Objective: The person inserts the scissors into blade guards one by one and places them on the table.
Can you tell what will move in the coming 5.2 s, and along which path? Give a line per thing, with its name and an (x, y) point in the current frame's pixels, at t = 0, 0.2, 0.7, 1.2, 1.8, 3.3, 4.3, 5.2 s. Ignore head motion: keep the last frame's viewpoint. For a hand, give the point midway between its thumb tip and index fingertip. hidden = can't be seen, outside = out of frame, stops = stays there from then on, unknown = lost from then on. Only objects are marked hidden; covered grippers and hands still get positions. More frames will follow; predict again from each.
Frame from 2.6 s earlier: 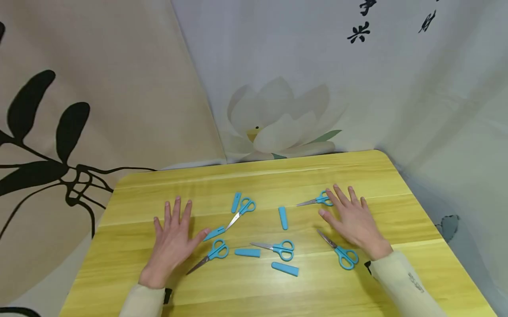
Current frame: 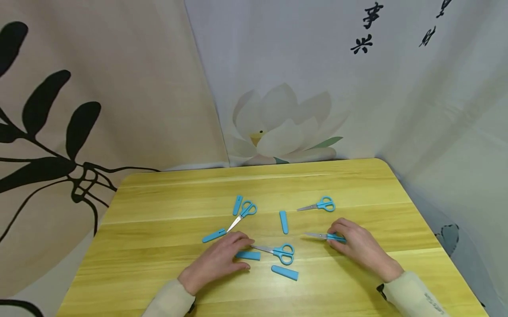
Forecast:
blue-handled scissors: (329, 237) (326, 236) (320, 233) (310, 230) (295, 229) (279, 231) (271, 230) (268, 231)
blue blade guard: (248, 255) (248, 255) (249, 257) (246, 247) (244, 236) (246, 232) stops
left hand: (248, 254) (249, 257) (246, 258) (243, 248) (242, 236) (243, 232) stops
right hand: (323, 239) (320, 238) (315, 235) (305, 232) (291, 231) (273, 231) (267, 231) (264, 232)

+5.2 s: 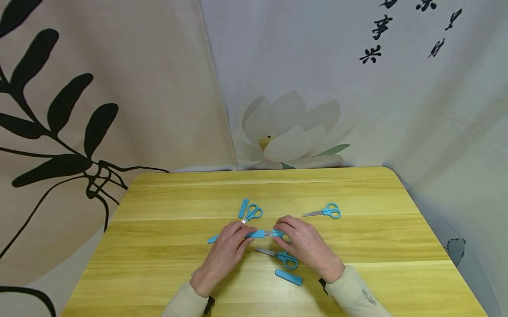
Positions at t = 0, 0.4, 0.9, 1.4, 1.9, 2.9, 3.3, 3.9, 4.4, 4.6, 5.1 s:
blue-handled scissors: (273, 233) (271, 233) (271, 232) (270, 231) (272, 227) (272, 227) (272, 227) (271, 227) (270, 227) (268, 227) (238, 221)
blue blade guard: (255, 234) (256, 233) (259, 232) (258, 231) (258, 227) (258, 227) (258, 227) (257, 227) (257, 227) (255, 227) (225, 221)
left hand: (251, 235) (251, 234) (253, 232) (252, 232) (253, 228) (248, 229) (249, 228) (253, 229) (253, 229) (249, 229) (221, 223)
right hand: (269, 235) (266, 234) (265, 232) (262, 231) (266, 227) (266, 228) (264, 227) (264, 227) (263, 227) (261, 225) (282, 219)

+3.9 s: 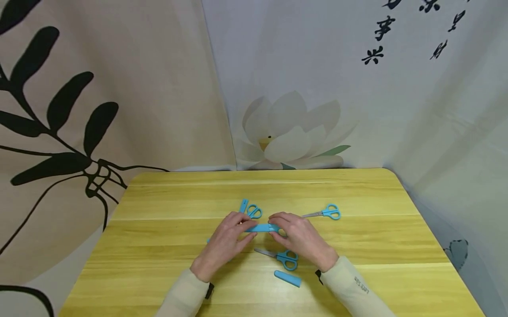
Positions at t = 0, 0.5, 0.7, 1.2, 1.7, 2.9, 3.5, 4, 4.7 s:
blue-handled scissors: (271, 228) (270, 228) (268, 228) (238, 221) (216, 216) (208, 216) stops
blue blade guard: (257, 228) (257, 228) (255, 228) (225, 221) (202, 216) (195, 216) stops
left hand: (252, 230) (253, 230) (249, 230) (221, 223) (199, 217) (193, 217) (199, 210) (209, 216) (214, 230)
right hand: (264, 228) (263, 227) (261, 225) (282, 220) (295, 220) (298, 222) (310, 217) (317, 211) (319, 215)

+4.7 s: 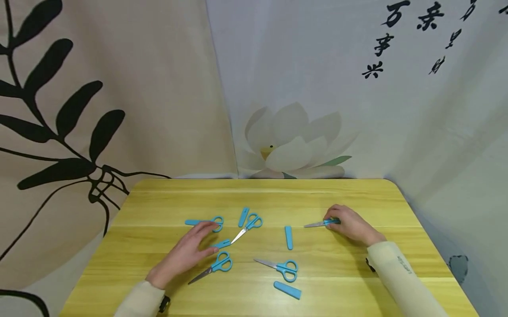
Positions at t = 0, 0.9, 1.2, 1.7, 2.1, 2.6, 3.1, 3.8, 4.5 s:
blue-handled scissors: (325, 223) (331, 228) (329, 230) (326, 231) (322, 232) (316, 235) (308, 237) (298, 240) (289, 251)
blue blade guard: (221, 245) (222, 245) (221, 244) (221, 242) (221, 239) (225, 239) (229, 242) (239, 243) (245, 244)
left hand: (214, 237) (220, 243) (220, 244) (218, 243) (220, 239) (225, 240) (230, 243) (240, 244) (245, 245)
right hand: (320, 225) (325, 229) (323, 231) (320, 232) (316, 232) (311, 232) (304, 233) (295, 237) (286, 244)

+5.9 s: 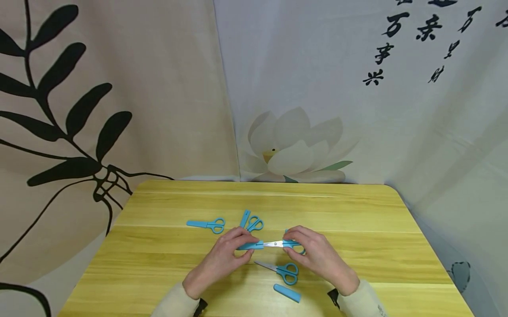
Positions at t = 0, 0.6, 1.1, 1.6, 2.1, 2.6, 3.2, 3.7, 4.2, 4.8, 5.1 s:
blue blade guard: (251, 246) (252, 245) (254, 246) (255, 245) (259, 243) stops

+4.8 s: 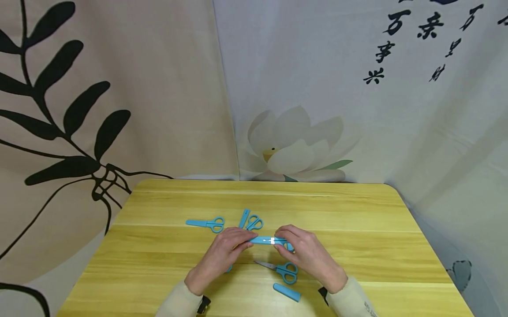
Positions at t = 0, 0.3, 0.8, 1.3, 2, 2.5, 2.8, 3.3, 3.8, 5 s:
blue-handled scissors: (276, 240) (276, 240) (276, 240) (276, 240) (276, 241) (274, 240) (274, 240) (271, 242) (268, 243) (210, 240)
blue blade guard: (259, 240) (259, 240) (259, 240) (260, 240) (261, 241) (260, 240) (259, 240) (257, 242) (255, 243) (197, 239)
left hand: (251, 240) (251, 240) (252, 240) (253, 241) (253, 241) (254, 240) (254, 241) (256, 245) (250, 244) (195, 241)
right hand: (270, 242) (270, 241) (270, 242) (270, 242) (269, 242) (268, 241) (268, 241) (265, 243) (262, 243) (289, 233)

